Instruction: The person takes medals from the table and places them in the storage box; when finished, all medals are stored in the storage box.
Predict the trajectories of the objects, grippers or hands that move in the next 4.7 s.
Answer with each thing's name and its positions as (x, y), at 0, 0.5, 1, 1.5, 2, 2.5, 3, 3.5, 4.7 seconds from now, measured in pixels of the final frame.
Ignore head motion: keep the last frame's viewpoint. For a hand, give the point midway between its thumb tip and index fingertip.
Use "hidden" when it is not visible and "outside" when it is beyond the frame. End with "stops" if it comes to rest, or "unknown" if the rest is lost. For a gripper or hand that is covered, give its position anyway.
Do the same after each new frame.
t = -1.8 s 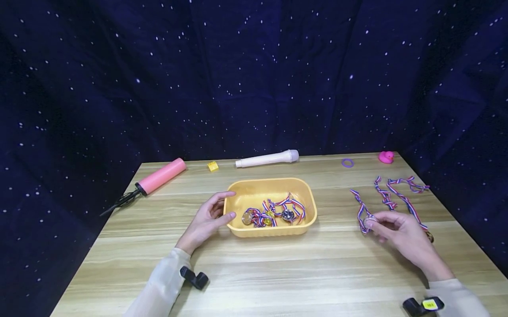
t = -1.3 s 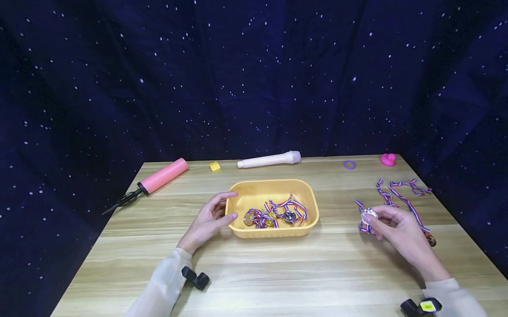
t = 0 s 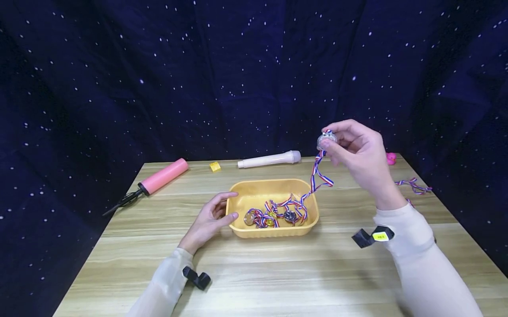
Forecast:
silver medal with striped ribbon: (327, 141) (296, 164) (289, 178) (280, 195) (280, 202) (284, 212) stops
right hand: (317, 140) (290, 163) (281, 177) (273, 194) (273, 201) (276, 194) (288, 171) (340, 148) (393, 200)

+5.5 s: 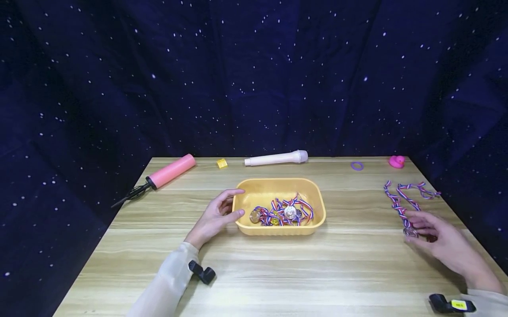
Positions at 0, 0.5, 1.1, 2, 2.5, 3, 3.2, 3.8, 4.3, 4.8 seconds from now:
silver medal with twisted striped ribbon: (410, 232) (408, 230) (406, 230) (392, 219) (389, 212) (381, 189) (377, 178) (341, 147) (300, 149) (279, 163)
right hand: (396, 224) (394, 228) (391, 227) (383, 219) (377, 212) (370, 190) (366, 178) (333, 144) (293, 147) (273, 162)

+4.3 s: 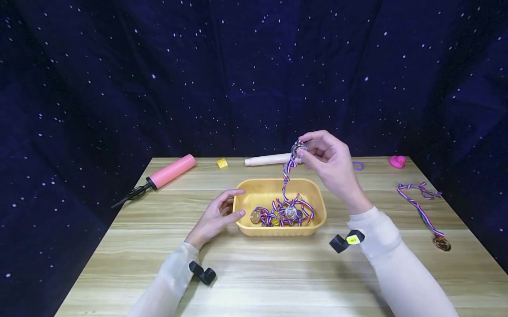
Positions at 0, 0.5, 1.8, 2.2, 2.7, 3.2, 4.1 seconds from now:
silver medal with twisted striped ribbon: (301, 150) (280, 164) (263, 209) (259, 218) stops
right hand: (294, 148) (273, 162) (258, 204) (259, 202) (266, 184) (315, 165) (396, 180)

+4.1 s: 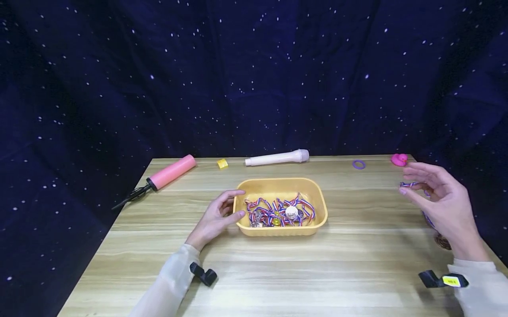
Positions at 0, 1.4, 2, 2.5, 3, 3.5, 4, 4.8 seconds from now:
bronze medal with striped ribbon: (443, 241) (443, 241) (444, 235) (436, 225) (411, 215) (397, 212) (380, 198) (357, 152)
right hand: (397, 178) (427, 229) (429, 234) (421, 225) (399, 219) (385, 218) (369, 204) (344, 157)

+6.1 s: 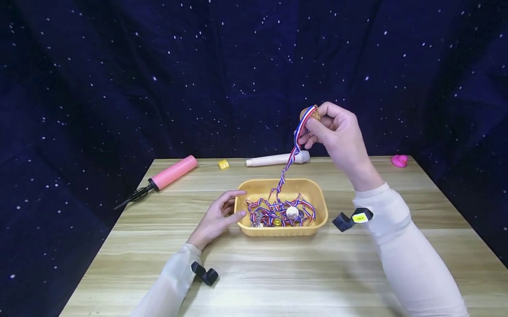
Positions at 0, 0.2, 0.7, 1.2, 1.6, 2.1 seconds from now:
bronze medal with striped ribbon: (310, 114) (294, 136) (294, 166) (298, 183) (298, 193) hidden
right hand: (300, 124) (288, 143) (287, 169) (289, 181) (293, 194) unknown

